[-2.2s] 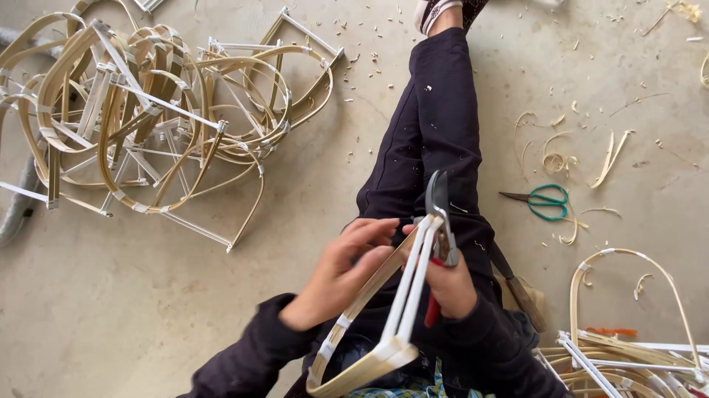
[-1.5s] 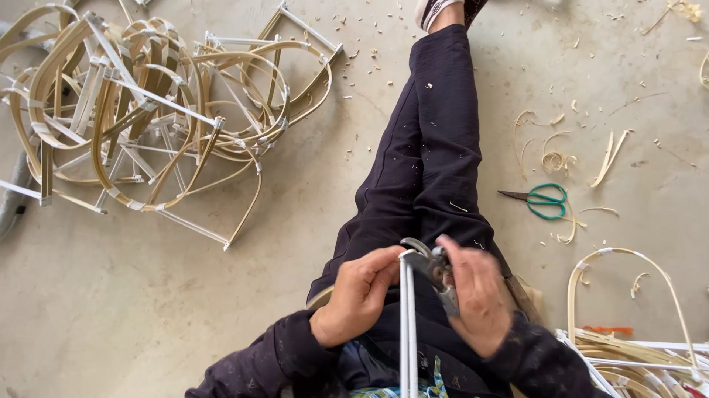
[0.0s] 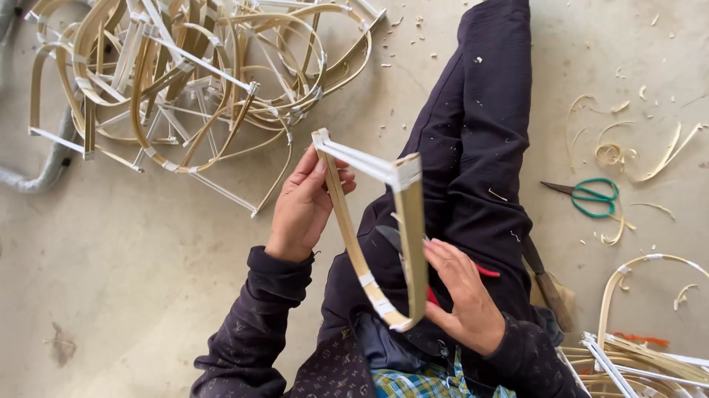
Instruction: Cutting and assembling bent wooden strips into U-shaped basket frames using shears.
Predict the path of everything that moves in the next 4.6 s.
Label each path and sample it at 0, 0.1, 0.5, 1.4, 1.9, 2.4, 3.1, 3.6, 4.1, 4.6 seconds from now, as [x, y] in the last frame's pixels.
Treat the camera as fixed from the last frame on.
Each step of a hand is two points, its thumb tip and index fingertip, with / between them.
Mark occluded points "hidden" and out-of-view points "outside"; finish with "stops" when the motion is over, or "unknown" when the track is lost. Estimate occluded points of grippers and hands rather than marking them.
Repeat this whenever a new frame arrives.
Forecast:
red-handled pruning shears: [427, 260] [420, 256] [419, 255] [421, 259] [421, 259] [427, 260] [487, 246] [458, 285] [459, 251] [479, 224]
U-shaped bamboo frame with white crossbar: [371, 227] [389, 215] [434, 196] [232, 9] stops
U-shaped bamboo frame with white crossbar: hidden hidden hidden [700, 275] [398, 271] [349, 299] [379, 324] [372, 332] [373, 313] [409, 280]
left hand: [320, 161]/[329, 135] [317, 161]/[322, 130] [376, 209]/[372, 144] [325, 155]/[331, 129] [391, 186]/[403, 167] [395, 224]/[413, 211] [410, 256]/[426, 247] [423, 278]/[443, 272] [392, 243]/[412, 225] [394, 303]/[422, 264]
right hand: [415, 302]/[425, 244] [429, 290]/[432, 244] [459, 267]/[451, 241] [699, 280]/[695, 258] [406, 367]/[392, 340] [434, 289]/[442, 224] [485, 273]/[487, 224] [460, 300]/[456, 247] [452, 261]/[460, 250] [464, 235]/[448, 217]

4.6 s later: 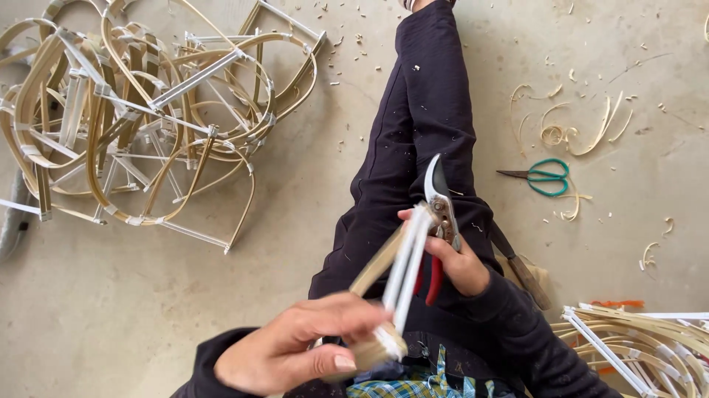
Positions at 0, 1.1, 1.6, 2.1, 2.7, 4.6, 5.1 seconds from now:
red-handled pruning shears: [440, 227] [492, 336] [548, 287] [502, 262] [436, 289] [414, 270] [414, 270]
U-shaped bamboo frame with white crossbar: [382, 293] [354, 332] [374, 355] [363, 348] [364, 353] hidden hidden
bunch of bamboo frames: [637, 352] [637, 352] [637, 352] [637, 352] [637, 352] [661, 381] outside
left hand: [351, 324]/[374, 280] [395, 252]/[410, 233] [404, 278]/[422, 262] [390, 266]/[408, 256] [399, 290]/[418, 273] [177, 178]/[193, 162] [191, 165]/[199, 157]
right hand: [427, 239]/[411, 224] [480, 351]/[469, 317] [517, 274]/[543, 252] [470, 267]/[480, 221] [431, 299]/[427, 257] [569, 317]/[596, 289] outside

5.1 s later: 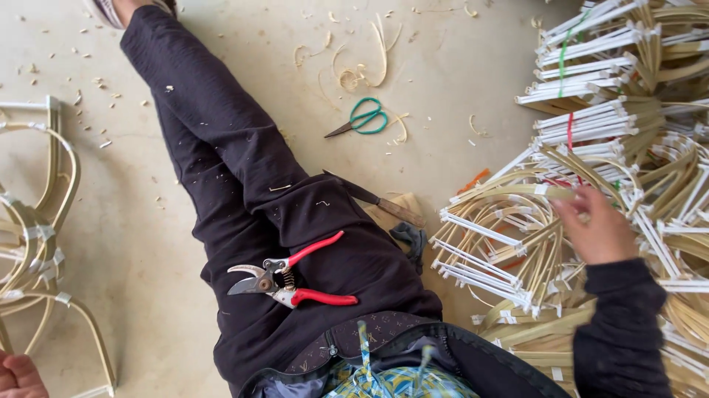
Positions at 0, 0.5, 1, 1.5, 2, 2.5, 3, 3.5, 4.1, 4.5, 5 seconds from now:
red-handled pruning shears: [286, 281] [286, 281] [286, 281] [286, 281] [286, 281] [288, 290] [332, 210] [306, 243] [311, 292] [310, 281] [308, 212]
U-shaped bamboo frame with white crossbar: hidden hidden [529, 166] [433, 60] [183, 329] outside outside outside outside outside [230, 383]
bunch of bamboo frames: [510, 238] [513, 227] [500, 181] [420, 128] [341, 173] stops
left hand: outside [8, 343]/[12, 328] outside [40, 369]/[30, 329] [161, 275]/[133, 245] [145, 323]/[139, 294] [211, 342]/[223, 317] [227, 326]/[241, 302] [273, 325]/[278, 292] [262, 326]/[271, 294] [129, 357]/[106, 318]
right hand: [556, 203]/[580, 190] [543, 239]/[575, 227] [579, 89]/[583, 77] [495, 59]/[481, 60] [300, 390]/[299, 397] [304, 326]/[261, 274] [295, 233]/[269, 203] [300, 268]/[263, 227] [312, 307]/[270, 269] [309, 286]/[290, 273] [300, 243]/[288, 235]

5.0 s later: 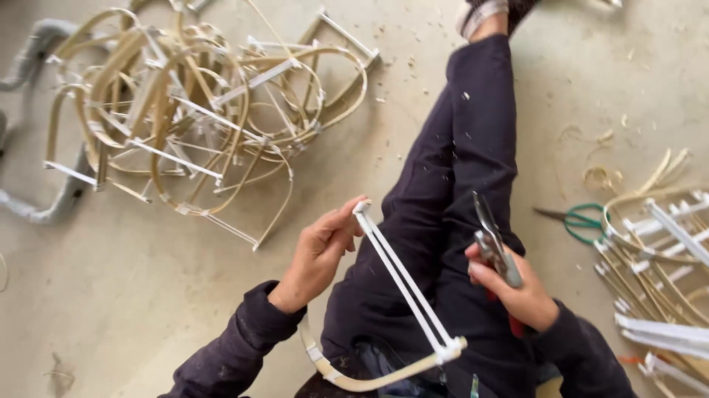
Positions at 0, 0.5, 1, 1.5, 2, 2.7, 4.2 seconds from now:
red-handled pruning shears: [495, 254] [490, 256] [467, 258] [532, 290] [622, 289] [537, 314] [462, 311]
U-shaped bamboo frame with white crossbar: [382, 310] [402, 270] [412, 322] [422, 356] [429, 357] [424, 355] [396, 353]
left hand: [349, 232]/[363, 199] [366, 255]/[367, 200] [426, 286]/[441, 251] [427, 283]/[444, 274] [427, 285]/[442, 277] [432, 282]/[448, 277] [426, 302]/[444, 290]
right hand: [476, 270]/[470, 256] [474, 274]/[461, 253] [437, 276]/[437, 257] [509, 287]/[534, 261] [540, 279]/[549, 267] [499, 310]/[497, 284] [457, 319]/[462, 278]

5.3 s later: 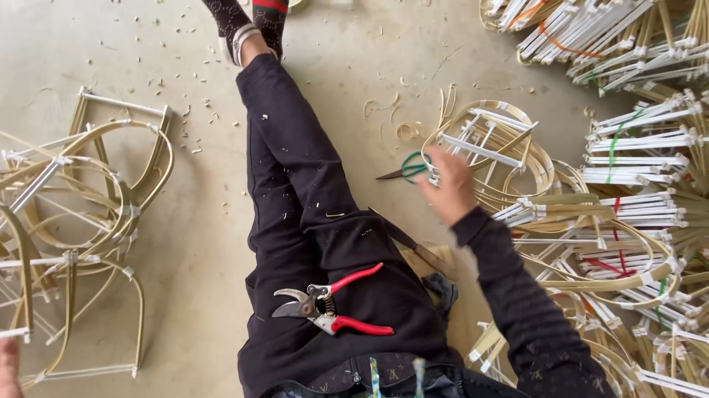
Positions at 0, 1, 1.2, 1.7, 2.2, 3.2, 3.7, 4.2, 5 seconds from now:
red-handled pruning shears: [326, 307] [326, 307] [326, 307] [326, 307] [326, 307] [323, 311] [329, 266] [344, 278] [344, 308]
U-shaped bamboo frame with white crossbar: [11, 276] outside stops
U-shaped bamboo frame with white crossbar: [476, 149] [288, 220] [257, 241] [295, 236] [229, 254] [183, 378] outside outside outside
U-shaped bamboo frame with white crossbar: [493, 138] [340, 175] [327, 198] stops
left hand: [17, 339]/[8, 336] [294, 296]/[301, 254] [294, 309]/[294, 264] [297, 322]/[303, 295] [227, 336]/[236, 301] [137, 280]/[128, 253] [250, 313]/[264, 292] [281, 322]/[294, 303] [300, 326]/[314, 305]
right hand: [419, 184]/[427, 157] [357, 262]/[357, 251] [372, 237]/[369, 230] [323, 277]/[333, 276] [422, 160]/[429, 131] [312, 352]/[285, 301] [339, 295]/[305, 249] [348, 301]/[316, 257] [338, 317]/[319, 286]

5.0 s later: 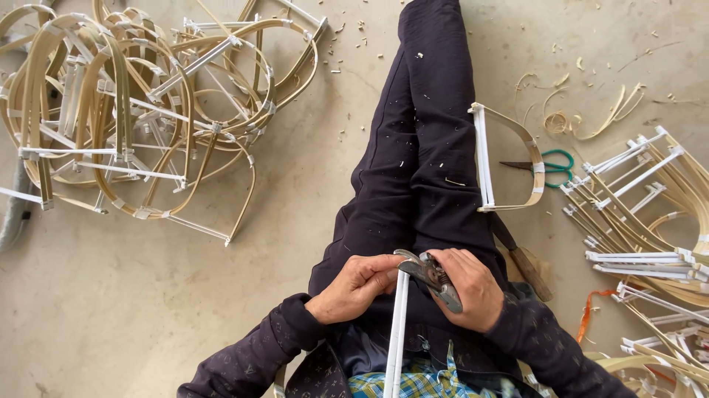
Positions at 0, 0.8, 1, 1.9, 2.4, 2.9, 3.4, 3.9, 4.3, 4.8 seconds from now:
red-handled pruning shears: [432, 277] [444, 225] [427, 232] [533, 237] [443, 274] [437, 284] [415, 269] [405, 266] stops
U-shaped bamboo frame with white crossbar: [371, 337] [383, 306] [371, 317] [372, 328] [364, 331] [363, 342] [324, 274] [389, 230] [274, 151] [184, 82]
U-shaped bamboo frame with white crossbar: [506, 161] [506, 161] [506, 161] [506, 161] [506, 161] [506, 161] [506, 161] [506, 161] [506, 161] [512, 141]
left hand: [395, 272]/[415, 260] [351, 326]/[389, 304] [399, 262]/[407, 231] [392, 253]/[405, 248] [394, 262]/[409, 248] [400, 280]/[417, 265] [300, 205]/[307, 178] [324, 229]/[325, 177] [175, 203]/[140, 177] [241, 182]/[210, 151]
right hand: [430, 283]/[428, 246] [411, 245]/[407, 215] [401, 263]/[397, 241] [495, 240]/[509, 206] [452, 292]/[443, 242] [436, 291]/[433, 252] [402, 291]/[410, 240] [447, 257]/[431, 232] [489, 228]/[485, 203] [503, 211]/[508, 199]

